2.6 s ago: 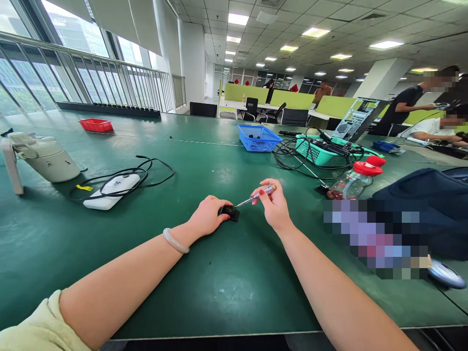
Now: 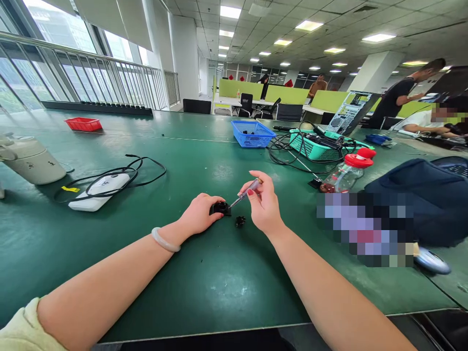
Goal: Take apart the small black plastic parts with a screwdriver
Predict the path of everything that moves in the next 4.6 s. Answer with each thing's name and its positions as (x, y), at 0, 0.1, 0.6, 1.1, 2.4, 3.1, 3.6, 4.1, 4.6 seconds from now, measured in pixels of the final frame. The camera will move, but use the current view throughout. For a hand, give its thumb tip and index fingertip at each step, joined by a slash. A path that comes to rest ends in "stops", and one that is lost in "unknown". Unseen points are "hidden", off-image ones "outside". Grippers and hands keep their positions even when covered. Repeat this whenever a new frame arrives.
clear-handled screwdriver: (245, 193) (242, 194) (233, 199) (236, 196) (248, 198) stops
black plastic housing: (222, 208) (221, 208) (223, 209) (223, 209) (223, 219) (83, 222) (66, 227) stops
small round black plastic insert: (240, 221) (240, 221) (240, 221) (240, 221) hidden hidden (41, 214) (58, 221) (59, 221)
left hand: (221, 215)/(225, 203) (221, 215)/(226, 203) (221, 217)/(226, 206) (222, 216)/(226, 205) (230, 225)/(230, 217) (88, 220)/(90, 213) (42, 211)/(52, 204) (49, 222)/(65, 209) (50, 229)/(68, 206)
right hand: (245, 191)/(245, 176) (242, 194)/(240, 179) (234, 200)/(228, 190) (236, 197)/(230, 187) (248, 187)/(249, 180) stops

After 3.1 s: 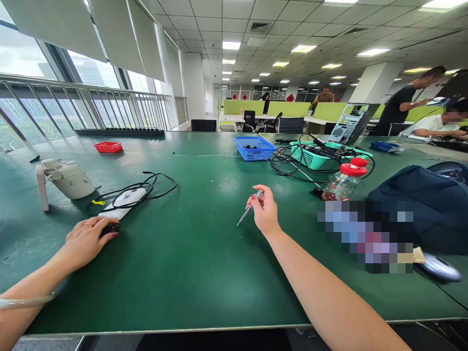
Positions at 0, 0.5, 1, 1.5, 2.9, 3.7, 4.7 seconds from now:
clear-handled screwdriver: (249, 208) (250, 208) (249, 209) (249, 209) (250, 209) (249, 209) (234, 208)
black plastic housing: (111, 229) (98, 233) (98, 233) (98, 233) (98, 233) (97, 231) (213, 218)
small round black plastic insert: hidden (83, 221) (93, 227) (94, 228) hidden hidden hidden
flat black plastic frame: hidden (80, 240) hidden hidden hidden (96, 228) hidden
left hand: (115, 227)/(115, 221) (84, 219)/(89, 213) (87, 228)/(98, 218) (87, 234)/(99, 216) unknown
right hand: (251, 195)/(252, 189) (251, 196)/(253, 189) (250, 197)/(252, 189) (249, 198)/(251, 190) (249, 197)/(250, 190) (248, 198)/(250, 190) (236, 210)/(226, 199)

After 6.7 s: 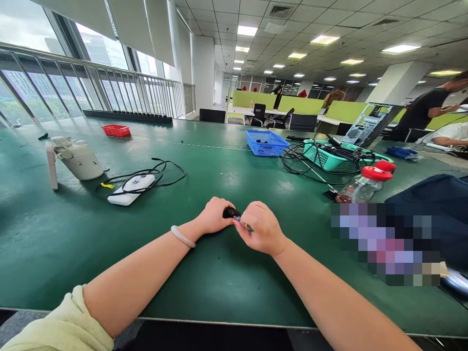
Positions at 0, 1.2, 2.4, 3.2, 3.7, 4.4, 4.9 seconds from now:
clear-handled screwdriver: (241, 221) (247, 224) (245, 229) (267, 203) (262, 204) (259, 210) (252, 215)
right hand: (238, 219)/(239, 226) (242, 228)/(242, 231) (240, 234)/(240, 236) (268, 195)/(265, 202) (258, 198)/(258, 205) (257, 206)/(255, 211) (246, 213)/(247, 218)

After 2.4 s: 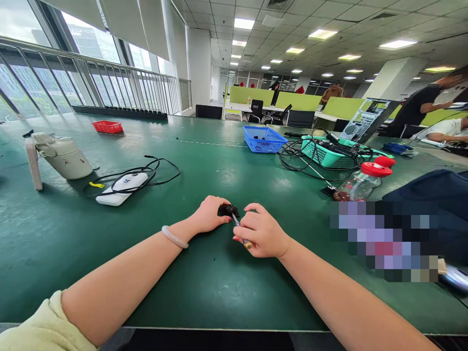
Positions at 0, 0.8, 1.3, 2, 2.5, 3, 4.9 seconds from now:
clear-handled screwdriver: (241, 230) (263, 202) (259, 204) (255, 210) (247, 215) (256, 204) (263, 203)
black plastic housing: (227, 211) (230, 212) (231, 213) (235, 218) (232, 217) (234, 212) (96, 214)
left hand: (229, 219)/(231, 208) (229, 219)/(233, 209) (229, 220)/(233, 209) (230, 226)/(233, 212) (231, 224)/(232, 212) (232, 217)/(238, 205) (108, 210)/(101, 208)
right hand: (236, 235)/(235, 237) (264, 194)/(262, 201) (254, 197)/(255, 204) (253, 206)/(251, 211) (242, 213)/(243, 218) (255, 197)/(255, 204) (264, 191)/(263, 202)

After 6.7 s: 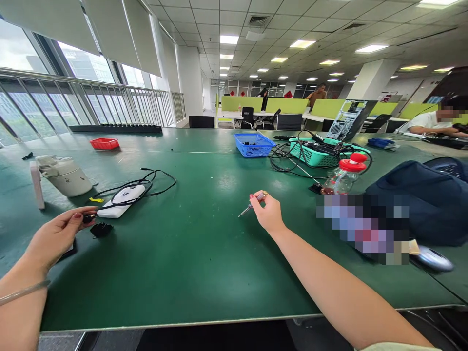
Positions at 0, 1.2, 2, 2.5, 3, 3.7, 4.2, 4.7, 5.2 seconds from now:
clear-handled screwdriver: (251, 205) (251, 206) (251, 205) (250, 206) (250, 206) (251, 204) (247, 199) (250, 205) (244, 211)
black plastic housing: (101, 230) (101, 230) (101, 230) (101, 230) (101, 225) (95, 227) (205, 216) (222, 216) (222, 215)
small round black plastic insert: (88, 217) (98, 223) (99, 228) (99, 228) hidden hidden hidden hidden hidden
flat black plastic frame: (69, 251) (69, 251) (69, 251) (74, 235) (105, 219) hidden hidden hidden hidden
left hand: (86, 212)/(95, 210) (99, 215)/(99, 218) unknown
right hand: (251, 195)/(253, 206) (250, 196)/(251, 206) (250, 196)/(252, 207) (250, 196)/(251, 206) (250, 196)/(252, 206) (251, 195)/(252, 205) (243, 200)/(242, 202) (250, 198)/(249, 203) (244, 211)/(243, 213)

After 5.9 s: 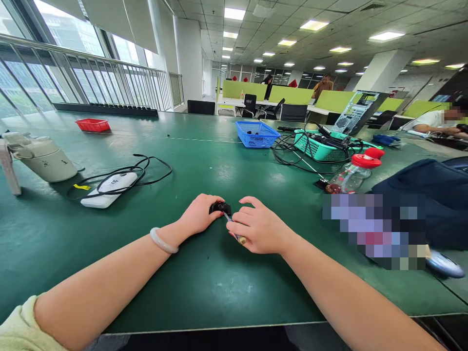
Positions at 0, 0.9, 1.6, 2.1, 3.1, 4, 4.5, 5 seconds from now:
clear-handled screwdriver: (233, 227) (232, 233) (234, 229) (241, 216) (247, 196) (243, 201) (231, 213) (240, 205)
left hand: (220, 212)/(225, 203) (220, 212)/(225, 203) (222, 214)/(227, 206) (224, 215)/(229, 205) (224, 221)/(231, 207) (226, 223)/(231, 206) (228, 223)/(228, 213) (228, 224)/(232, 207)
right hand: (234, 231)/(229, 231) (234, 235)/(230, 237) (233, 230)/(230, 232) (237, 215)/(234, 219) (244, 194)/(248, 184) (242, 203)/(238, 193) (231, 215)/(222, 211) (241, 204)/(237, 194)

